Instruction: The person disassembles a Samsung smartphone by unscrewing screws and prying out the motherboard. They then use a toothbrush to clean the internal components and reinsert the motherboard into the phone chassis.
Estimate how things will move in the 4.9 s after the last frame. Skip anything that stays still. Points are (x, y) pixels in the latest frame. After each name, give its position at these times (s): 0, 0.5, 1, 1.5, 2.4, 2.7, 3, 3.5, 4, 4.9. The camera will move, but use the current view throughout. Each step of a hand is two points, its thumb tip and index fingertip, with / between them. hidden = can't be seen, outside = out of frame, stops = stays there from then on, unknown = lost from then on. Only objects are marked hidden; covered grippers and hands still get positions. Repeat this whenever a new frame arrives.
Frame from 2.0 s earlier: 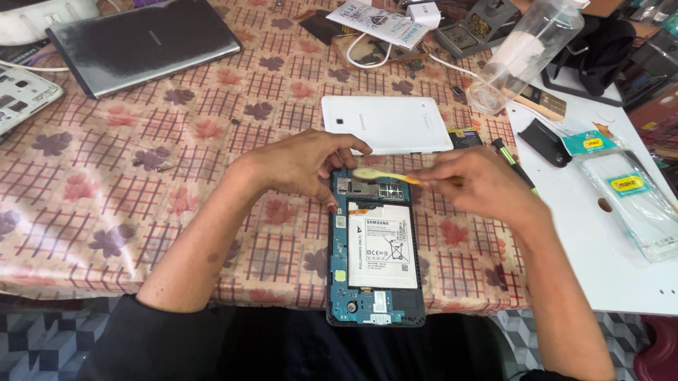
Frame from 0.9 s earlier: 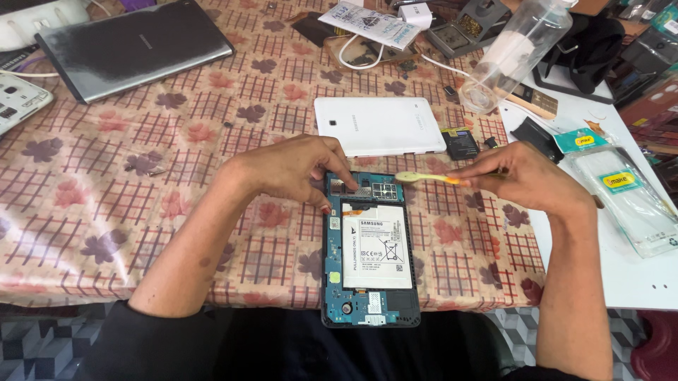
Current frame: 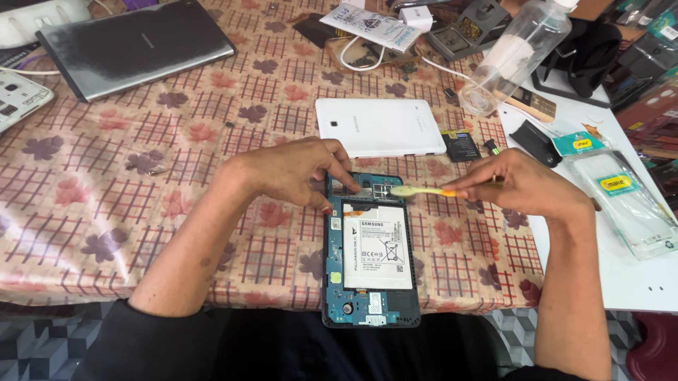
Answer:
yellow toothbrush: (443, 193) (439, 193) (435, 189) (435, 192) (420, 193) (408, 191) (409, 192) (383, 196) (378, 206) (386, 274)
left hand: (326, 220)/(361, 193) (324, 221)/(363, 193) (322, 220)/(359, 194) (323, 220)/(358, 191) (324, 220)/(357, 190) (324, 219)/(356, 189) (323, 218)/(357, 189) (313, 196)/(360, 191) (335, 204)/(357, 188) (333, 227)/(354, 187)
right hand: (466, 198)/(446, 189) (464, 199)/(444, 188) (465, 196)/(438, 187) (463, 198)/(442, 188) (442, 199)/(423, 191) (433, 200)/(417, 189) (442, 196)/(418, 186) (411, 203)/(388, 197) (407, 211)/(386, 204) (403, 276)/(386, 269)

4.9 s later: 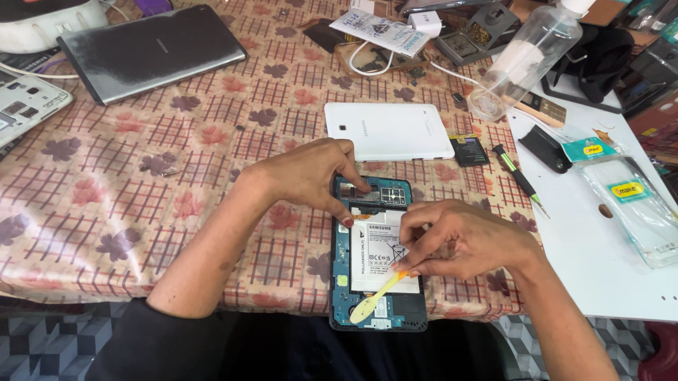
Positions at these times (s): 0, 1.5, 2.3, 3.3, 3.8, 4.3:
yellow toothbrush: (396, 278) (408, 263) (428, 162) (427, 149) (473, 129) (478, 131)
blue motherboard: (342, 250) (342, 250) (342, 250) (346, 241) (386, 218) (406, 174)
left hand: (344, 230)/(365, 190) (347, 226)/(360, 196) (316, 233)/(375, 172) (335, 220)/(375, 163) (370, 199)/(397, 136) (370, 186)/(371, 176)
right hand: (413, 281)/(396, 273) (435, 262)/(414, 254) (444, 179)/(436, 164) (424, 170)/(411, 171) (450, 156)/(447, 149) (455, 158)/(436, 147)

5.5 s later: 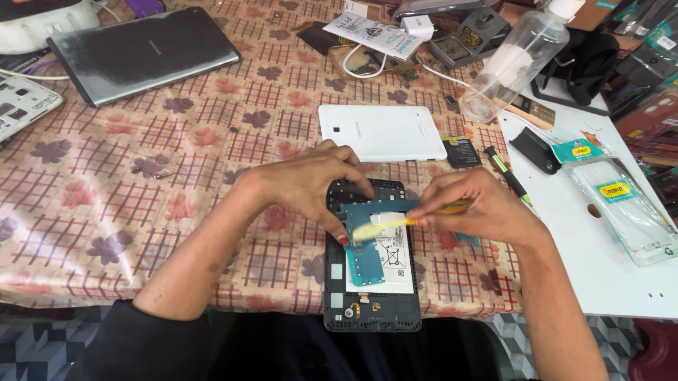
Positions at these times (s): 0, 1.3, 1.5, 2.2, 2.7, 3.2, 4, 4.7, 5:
yellow toothbrush: (409, 221) (405, 188) (407, 186) (411, 184) (407, 188) (411, 185) (405, 193) (396, 206) (394, 223)
blue motherboard: (403, 205) (354, 243) (354, 242) (389, 203) (394, 202) (399, 197) (399, 187) (401, 192) (401, 194)
left hand: (334, 247)/(367, 196) (340, 251)/(391, 148) (333, 214)/(364, 155) (351, 212)/(352, 172) (307, 244)/(348, 180) (342, 252)/(363, 154) (352, 264)/(364, 173) (324, 257)/(375, 153) (332, 258)/(381, 153)
right hand: (421, 227)/(410, 213) (425, 200)/(413, 184) (424, 196)/(415, 182) (428, 193)/(419, 179) (426, 197)/(414, 183) (427, 197)/(419, 180) (422, 203)/(415, 190) (409, 218)/(403, 205) (406, 233)/(396, 220)

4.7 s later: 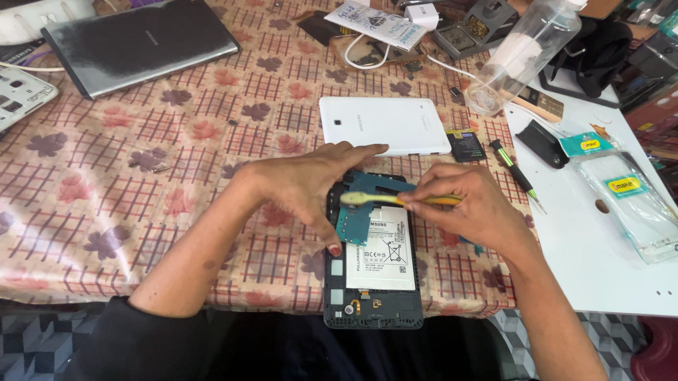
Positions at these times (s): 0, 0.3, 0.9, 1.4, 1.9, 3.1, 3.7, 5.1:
yellow toothbrush: (398, 200) (396, 218) (400, 208) (389, 218) (403, 228) (404, 218) (400, 210) (415, 184)
left hand: (325, 252)/(377, 146) (333, 253)/(384, 146) (326, 253)/(378, 154) (340, 208)/(365, 194) (339, 220)/(369, 192) (344, 257)/(366, 192) (344, 263)/(389, 158) (345, 264)/(392, 139)
right hand: (412, 213)/(406, 200) (409, 228)/(398, 215) (412, 219)/(406, 208) (407, 231)/(395, 217) (418, 238)/(405, 223) (417, 229)/(405, 216) (413, 223)/(404, 208) (430, 197)/(422, 180)

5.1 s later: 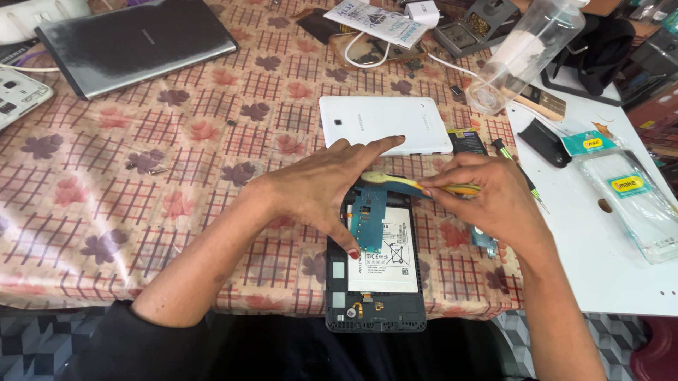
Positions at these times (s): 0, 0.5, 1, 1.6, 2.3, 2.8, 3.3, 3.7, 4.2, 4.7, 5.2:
yellow toothbrush: (416, 184) (424, 182) (417, 184) (424, 211) (425, 211) (416, 193) (406, 210) (408, 192) (408, 219) (424, 238) (429, 206)
right hand: (432, 198)/(424, 181) (442, 197)/(435, 180) (428, 195)/(422, 179) (440, 223)/(429, 211) (439, 220)/(429, 208) (431, 205)/(423, 190) (417, 222)/(410, 210) (422, 204)/(415, 190) (425, 228)/(415, 219) (443, 246)/(432, 234) (447, 216)/(435, 202)

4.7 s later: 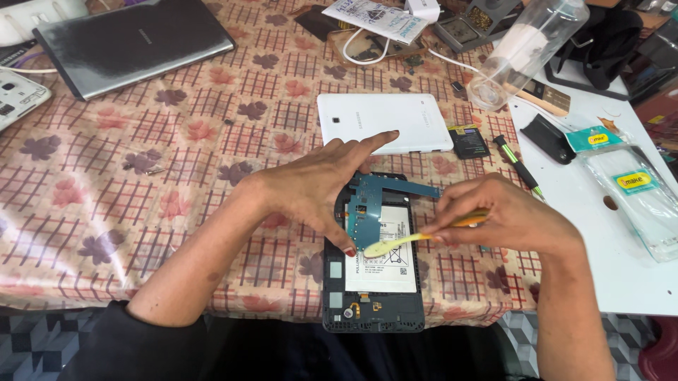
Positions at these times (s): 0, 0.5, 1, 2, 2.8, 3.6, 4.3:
yellow toothbrush: (423, 236) (428, 204) (414, 188) (387, 180) (450, 196) (478, 212) (483, 215)
blue motherboard: (415, 188) (416, 188) (412, 186) (387, 187) (398, 196) stops
left hand: (343, 264)/(386, 136) (342, 259)/(387, 139) (342, 258)/(388, 135) (318, 258)/(379, 140) (376, 220)/(387, 188) (369, 184)/(381, 179) (370, 181)/(380, 175)
right hand: (442, 244)/(431, 233) (446, 214)/(433, 200) (431, 200)/(422, 185) (400, 192)/(398, 182) (468, 210)/(458, 196) (489, 220)/(478, 208) (498, 225)/(486, 211)

